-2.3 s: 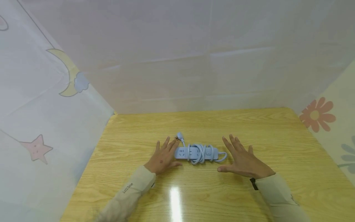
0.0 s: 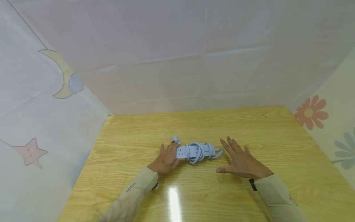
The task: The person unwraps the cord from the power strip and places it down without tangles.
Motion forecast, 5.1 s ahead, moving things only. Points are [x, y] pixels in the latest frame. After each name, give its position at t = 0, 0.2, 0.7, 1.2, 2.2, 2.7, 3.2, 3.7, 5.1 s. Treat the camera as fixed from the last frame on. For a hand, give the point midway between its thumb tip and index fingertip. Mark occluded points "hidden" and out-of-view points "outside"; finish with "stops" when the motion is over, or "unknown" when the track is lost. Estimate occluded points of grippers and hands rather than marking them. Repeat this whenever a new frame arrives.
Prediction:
white power strip with cord: [195, 151] [195, 152] [193, 146] [193, 142] [192, 137] stops
left hand: [186, 153] [186, 153] [183, 148] [181, 144] [180, 141] stops
right hand: [223, 155] [223, 154] [224, 153] [226, 153] [220, 156] [211, 156] [205, 158] [198, 159] [188, 165]

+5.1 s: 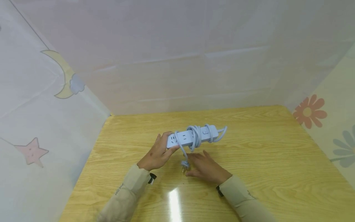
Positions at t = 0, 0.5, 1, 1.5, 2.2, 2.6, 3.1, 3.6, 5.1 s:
right hand: [188, 164] [189, 168] [190, 170] [191, 172] [193, 170] [196, 168] [200, 166] [204, 160] [216, 149]

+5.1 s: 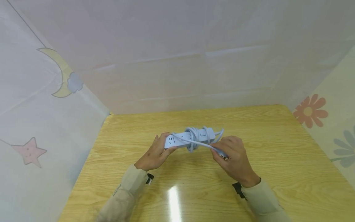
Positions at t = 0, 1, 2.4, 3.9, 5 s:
right hand: [215, 149] [222, 140] [231, 132] [226, 147] [215, 164]

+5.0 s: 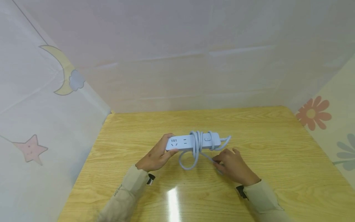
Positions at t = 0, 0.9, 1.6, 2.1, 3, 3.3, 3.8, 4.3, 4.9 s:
white power strip with cord: [194, 141] [194, 141] [194, 140] [193, 141] [193, 142] [193, 142] [194, 143] [195, 147] [198, 148]
right hand: [217, 164] [212, 172] [211, 176] [212, 168] [224, 147] [226, 145] [227, 144] [221, 149] [222, 151]

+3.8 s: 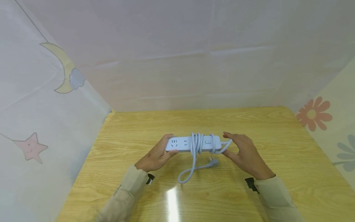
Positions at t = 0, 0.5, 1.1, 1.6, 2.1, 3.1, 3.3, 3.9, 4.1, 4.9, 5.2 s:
white power strip with cord: [194, 143] [195, 146] [198, 148] [199, 146] [200, 142] [201, 141] [201, 141] [201, 142] stops
left hand: [181, 144] [182, 146] [185, 148] [184, 145] [185, 159] [199, 174] [199, 172] [194, 165] [193, 162] [185, 153] [183, 150]
right hand: [227, 144] [222, 149] [223, 151] [224, 150] [225, 147] [226, 147] [227, 147] [227, 148] [228, 148] [229, 148] [225, 149]

